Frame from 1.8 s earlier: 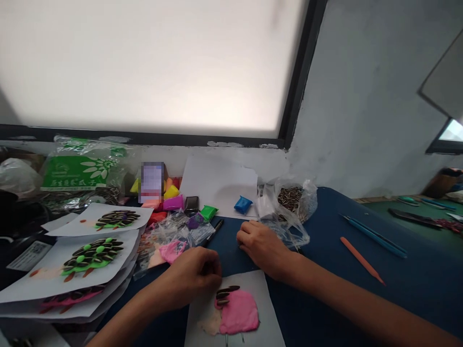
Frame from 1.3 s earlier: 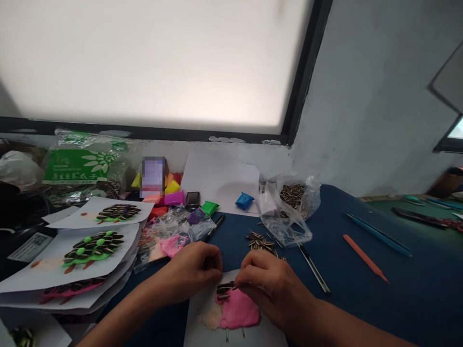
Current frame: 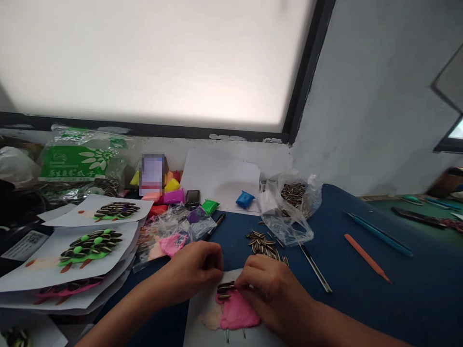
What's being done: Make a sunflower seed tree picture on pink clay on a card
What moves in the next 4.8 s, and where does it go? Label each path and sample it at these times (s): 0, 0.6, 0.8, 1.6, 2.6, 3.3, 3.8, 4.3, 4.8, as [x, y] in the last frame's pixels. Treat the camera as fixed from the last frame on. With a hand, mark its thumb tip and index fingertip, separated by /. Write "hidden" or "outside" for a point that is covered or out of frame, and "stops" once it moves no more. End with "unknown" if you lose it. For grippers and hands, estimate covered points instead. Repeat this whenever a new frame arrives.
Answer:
left hand: [216, 276]/[217, 278] [217, 277]/[218, 278] [216, 276]/[218, 277] [218, 276]/[220, 279] [219, 278]/[220, 280] [218, 277]/[219, 279] [220, 276]/[219, 277] [229, 304]/[222, 275] [228, 301]/[222, 275]
right hand: [243, 284]/[237, 297] [241, 287]/[239, 299] [248, 266]/[248, 277] [258, 245]/[253, 247] [256, 249]/[252, 252] [245, 285]/[238, 296] [241, 288]/[238, 300] [241, 289]/[242, 302] [245, 291]/[239, 303]

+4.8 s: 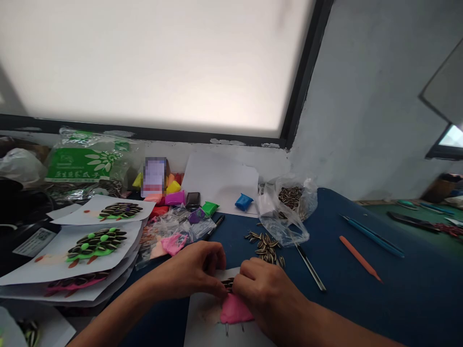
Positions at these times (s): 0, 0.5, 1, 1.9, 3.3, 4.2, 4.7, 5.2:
black pen: [215, 227] [215, 227] [215, 227] [215, 227] [220, 228] [225, 237] [216, 230] [214, 226]
left hand: [226, 297]/[221, 273] [226, 298]/[221, 274] [227, 295]/[220, 274] [228, 292]/[220, 275] [218, 255]/[216, 264] [212, 246]/[221, 250] [208, 242]/[216, 250] [215, 247]/[221, 260]
right hand: [242, 288]/[237, 300] [242, 281]/[245, 293] [246, 262]/[246, 274] [235, 288]/[240, 295] [260, 237]/[254, 241] [251, 236]/[249, 240] [254, 236]/[253, 239] [249, 232]/[242, 236]

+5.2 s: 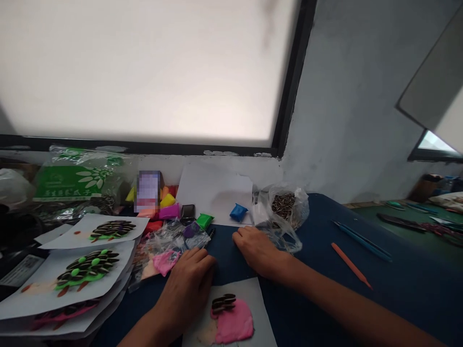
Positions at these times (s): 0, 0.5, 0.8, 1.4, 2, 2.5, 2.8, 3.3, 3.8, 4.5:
left hand: [210, 262]/[216, 275] [209, 263]/[217, 274] [209, 262]/[216, 274] [211, 263]/[216, 277] [212, 263]/[216, 276] [212, 264]/[216, 277] [212, 264]/[215, 278] [213, 264]/[216, 278] [214, 264]/[217, 279] [218, 276]/[216, 294]
right hand: [243, 243]/[237, 248] [251, 248]/[245, 252] [256, 246]/[247, 247] [258, 253]/[245, 246] [263, 259]/[259, 264] [274, 265]/[265, 255] [272, 274]/[268, 270] [266, 273]/[266, 271] [251, 268]/[254, 271] [261, 264]/[257, 269]

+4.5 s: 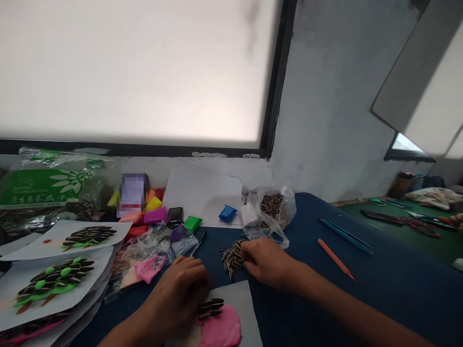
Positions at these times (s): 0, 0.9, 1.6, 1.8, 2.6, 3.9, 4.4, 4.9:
striped sunflower seed: hidden hidden hidden [230, 253] [218, 319] [212, 318] stops
left hand: [205, 278]/[202, 297] [203, 280]/[215, 263] [204, 282]/[215, 266] [204, 282]/[215, 265] [201, 278]/[215, 269] [193, 313]/[196, 301] [208, 314]/[199, 304] [210, 315]/[200, 307]
right hand: [249, 263]/[245, 268] [247, 262]/[243, 269] [240, 261]/[236, 266] [236, 256]/[232, 262] [224, 313]/[220, 330] [218, 312]/[211, 329] stops

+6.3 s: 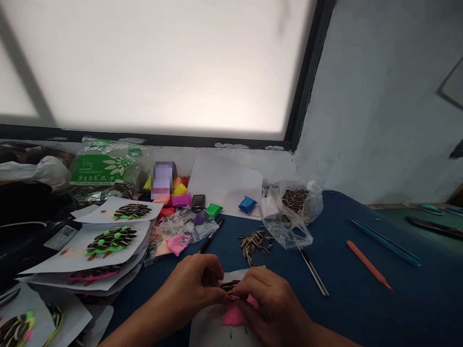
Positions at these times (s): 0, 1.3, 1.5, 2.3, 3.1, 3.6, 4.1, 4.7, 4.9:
left hand: [228, 298]/[221, 286] [225, 295]/[220, 287] [227, 298]/[220, 289] [227, 282]/[220, 284] [208, 270]/[224, 272] [208, 273]/[228, 280] [207, 273]/[228, 280] [213, 272]/[220, 278] [213, 273]/[214, 283]
right hand: [240, 293]/[233, 302] [242, 291]/[242, 308] [241, 292]/[241, 307] [252, 280]/[246, 292] [259, 255]/[245, 260] [262, 248]/[258, 257] [247, 250]/[245, 254] [254, 257]/[250, 258] [252, 262]/[250, 262]

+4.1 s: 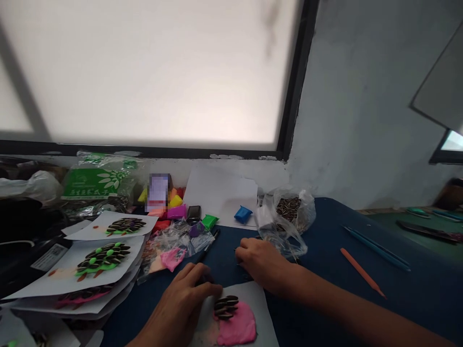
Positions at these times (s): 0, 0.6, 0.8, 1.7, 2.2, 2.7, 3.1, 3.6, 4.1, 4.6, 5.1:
striped sunflower seed: hidden hidden hidden [242, 260] [236, 284] [238, 279] [231, 310] [226, 318] stops
left hand: [202, 288]/[223, 294] [207, 287]/[215, 293] [208, 288]/[209, 298] [209, 283]/[208, 295] [226, 279]/[231, 274] [245, 279]/[244, 292] [211, 328]/[228, 291] outside/[231, 288] outside/[231, 291] stops
right hand: [242, 261]/[240, 266] [249, 269]/[245, 270] [247, 273]/[245, 274] [244, 261]/[242, 269] [236, 291]/[244, 312] [237, 282]/[233, 288] [233, 306]/[228, 318] [231, 312]/[229, 323] [231, 310]/[228, 321] [230, 313]/[231, 325] [229, 314]/[231, 328]

